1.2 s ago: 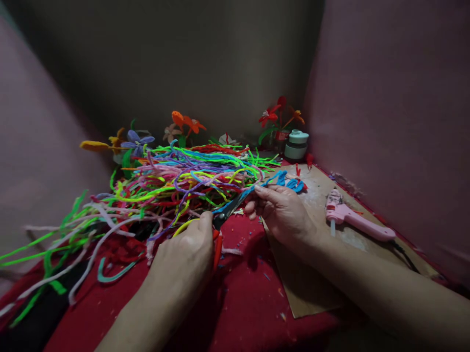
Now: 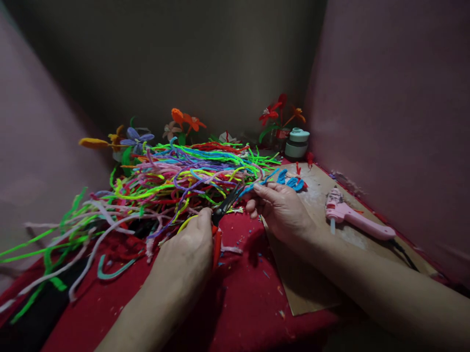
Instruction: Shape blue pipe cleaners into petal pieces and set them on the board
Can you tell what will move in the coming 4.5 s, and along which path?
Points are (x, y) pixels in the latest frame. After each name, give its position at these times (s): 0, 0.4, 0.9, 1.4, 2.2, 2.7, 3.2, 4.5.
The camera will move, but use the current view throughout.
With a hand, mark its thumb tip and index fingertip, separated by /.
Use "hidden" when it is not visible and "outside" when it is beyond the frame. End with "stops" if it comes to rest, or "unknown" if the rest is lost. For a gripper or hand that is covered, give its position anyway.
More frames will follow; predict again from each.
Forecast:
scissors with red and yellow handles: (216, 219) (217, 221) (219, 221) (220, 220) (221, 218) (218, 218) (218, 219) (206, 203)
blue pipe cleaner: (249, 190) (247, 191) (247, 192) (247, 192) (247, 193) (246, 194) (245, 195) (241, 201)
left hand: (201, 233)/(210, 221) (196, 235)/(208, 227) (199, 237)/(210, 229) (201, 238)/(212, 233) (201, 233)/(210, 216) (199, 235)/(209, 221) (199, 234)/(209, 220) (211, 220)/(201, 194)
right hand: (253, 186)/(251, 196) (252, 187)/(251, 198) (250, 190)/(249, 201) (250, 191)/(251, 201) (249, 191)/(250, 203) (249, 194)/(248, 205) (247, 196)/(248, 204) (245, 199)/(244, 207)

